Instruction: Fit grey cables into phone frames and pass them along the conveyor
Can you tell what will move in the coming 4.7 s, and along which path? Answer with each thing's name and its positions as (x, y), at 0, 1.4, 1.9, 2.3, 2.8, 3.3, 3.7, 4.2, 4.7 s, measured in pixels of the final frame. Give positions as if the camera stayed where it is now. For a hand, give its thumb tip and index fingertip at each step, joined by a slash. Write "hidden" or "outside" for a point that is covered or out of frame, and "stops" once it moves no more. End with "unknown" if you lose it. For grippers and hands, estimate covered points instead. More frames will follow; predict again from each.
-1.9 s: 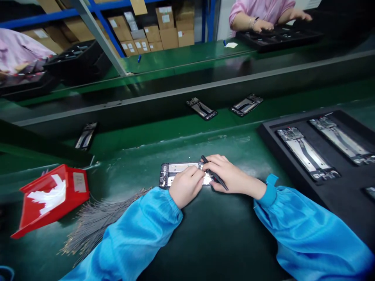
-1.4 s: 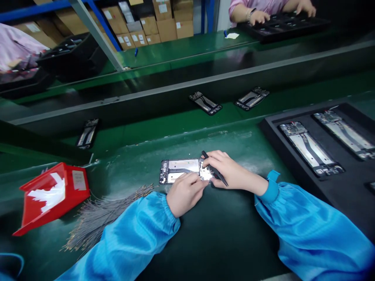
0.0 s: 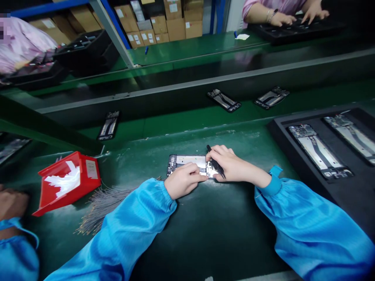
black phone frame with silver interior: (193, 167) (190, 168) (189, 169) (187, 168) (188, 167) (187, 164) (195, 111) (201, 105) (201, 105)
black phone frame with silver interior: (223, 100) (223, 100) (223, 100) (223, 100) (223, 100) (223, 100) (223, 100) (251, 91) (255, 92)
black tweezers: (216, 163) (208, 163) (208, 165) (207, 164) (206, 164) (178, 153) hidden hidden hidden
left hand: (200, 178)/(208, 179) (199, 181)/(205, 184) (197, 176)/(201, 177) (198, 175)/(202, 177) (197, 178)/(200, 182) (192, 176)/(196, 175) (191, 175)/(199, 173) (193, 176)/(202, 176) (160, 215)/(177, 196)
right hand: (216, 174)/(208, 163) (209, 174)/(202, 163) (206, 175)/(202, 165) (205, 172)/(202, 165) (206, 173)/(200, 164) (178, 170)/(177, 166) (203, 121)/(194, 121) (254, 104)/(261, 97) (260, 100)/(268, 96)

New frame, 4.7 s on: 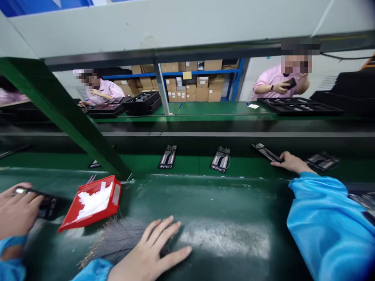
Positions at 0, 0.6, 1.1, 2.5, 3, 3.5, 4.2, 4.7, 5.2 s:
black phone frame with silver interior: (267, 153) (219, 190) (210, 206) (223, 215) (223, 215) (223, 216) (217, 219) (214, 217) (215, 215)
black tweezers: hidden (242, 197) (225, 223) (216, 205) (215, 207) (211, 217) (256, 216) (254, 227) (254, 228)
thin grey cable: hidden (177, 215) hidden hidden hidden hidden (222, 246) hidden hidden
left hand: (162, 275)/(188, 251) (164, 216)/(170, 205) (191, 215)/(190, 217) (197, 213)/(195, 214) (198, 213)/(195, 216) (199, 215)/(194, 219) (211, 239)/(207, 240) (217, 229)/(214, 232) (216, 230)/(213, 234)
right hand: (273, 160)/(281, 158) (231, 204)/(234, 191) (218, 220)/(215, 220) (207, 207)/(206, 205) (207, 210)/(205, 211) (203, 216)/(202, 220) (246, 215)/(246, 221) (243, 226)/(243, 227) (241, 228)/(241, 229)

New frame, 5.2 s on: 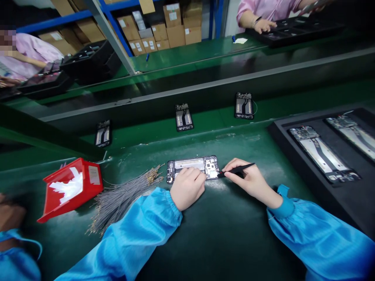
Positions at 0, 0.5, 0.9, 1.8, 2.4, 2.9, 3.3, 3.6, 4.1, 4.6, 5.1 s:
black tweezers: (237, 169) (237, 170) (235, 178) (220, 166) (219, 165) (216, 161) (215, 160) (212, 160) (210, 160) (208, 163) (207, 164)
left hand: (203, 179)/(201, 182) (203, 179)/(201, 183) (203, 179)/(202, 182) (203, 173)/(205, 173) (203, 183)/(214, 181) (198, 180)/(209, 179) (199, 180)/(208, 180) (198, 180)/(208, 180) (196, 180)/(205, 181) (194, 179)/(203, 181) (194, 177)/(199, 179)
right hand: (225, 172)/(226, 173) (225, 174)/(225, 174) (223, 180)/(222, 182) (217, 175)/(209, 166) (218, 174)/(209, 166) (218, 173)/(208, 164) (214, 175)/(207, 164) (215, 173)/(206, 164) (208, 176)/(204, 163) (207, 177)/(202, 166) (205, 178)/(202, 167)

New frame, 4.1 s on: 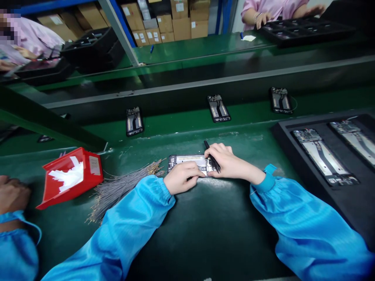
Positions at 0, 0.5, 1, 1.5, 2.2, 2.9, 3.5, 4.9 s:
black phone frame with silver interior: (194, 166) (196, 168) (194, 166) (195, 168) (195, 160) (195, 104) stops
black phone frame with silver interior: (218, 108) (218, 108) (218, 108) (218, 108) (218, 108) (243, 103) (217, 150) (209, 164)
black tweezers: (212, 157) (210, 160) (208, 161) (205, 160) (179, 152) (195, 160) (210, 167) (206, 157)
left hand: (197, 176)/(206, 178) (196, 175)/(204, 177) (196, 173)/(200, 175) (195, 177)/(200, 181) (188, 170)/(193, 169) (166, 165)/(166, 160) (182, 162)/(183, 163) (189, 164)/(186, 166)
right hand: (209, 173)/(206, 160) (208, 173)/(204, 163) (206, 174)/(203, 164) (209, 172)/(201, 163) (182, 173)/(180, 162) (247, 116)/(249, 112) (207, 168)/(203, 165) (197, 159)/(196, 160)

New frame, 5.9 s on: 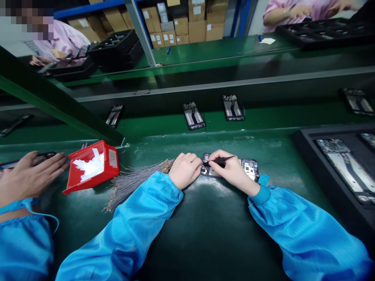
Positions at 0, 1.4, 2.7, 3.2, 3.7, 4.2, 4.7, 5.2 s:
black phone frame with silver interior: (230, 167) (210, 165) stops
black tweezers: (220, 160) (252, 176) (254, 177) (254, 177) (254, 181) (252, 174) (232, 169) (232, 166)
left hand: (201, 165)/(199, 167) (212, 182)/(211, 182) (216, 180)/(214, 181) (216, 180)/(214, 181) (216, 180)/(215, 181) (217, 174)/(217, 175) (216, 174)/(223, 172) (215, 182)/(224, 183)
right hand: (211, 162)/(210, 163) (243, 177)/(241, 173) (239, 179)/(237, 178) (239, 178)/(237, 178) (238, 182)/(236, 182) (238, 174)/(232, 171) (231, 177)/(222, 168) (231, 177)/(221, 166)

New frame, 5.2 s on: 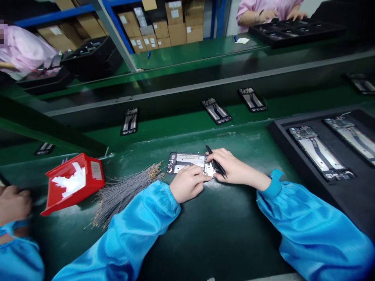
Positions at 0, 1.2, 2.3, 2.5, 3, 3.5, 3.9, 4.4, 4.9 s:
black tweezers: (216, 162) (212, 159) (210, 158) (210, 158) (209, 158) (206, 159) (207, 161) (203, 161) (188, 155)
left hand: (202, 180)/(212, 180) (195, 176)/(206, 177) (195, 174)/(204, 177) (195, 175)/(206, 177) (195, 174)/(204, 176) (195, 176)/(202, 180) (194, 173)/(199, 174) (194, 174)/(198, 176) (187, 169)/(190, 168)
right hand: (217, 172)/(206, 163) (213, 173)/(204, 161) (209, 173)/(203, 160) (210, 173)/(203, 161) (209, 173)/(202, 161) (207, 173)/(201, 162) (205, 174)/(202, 164) (206, 172)/(199, 164) (185, 167)/(184, 159)

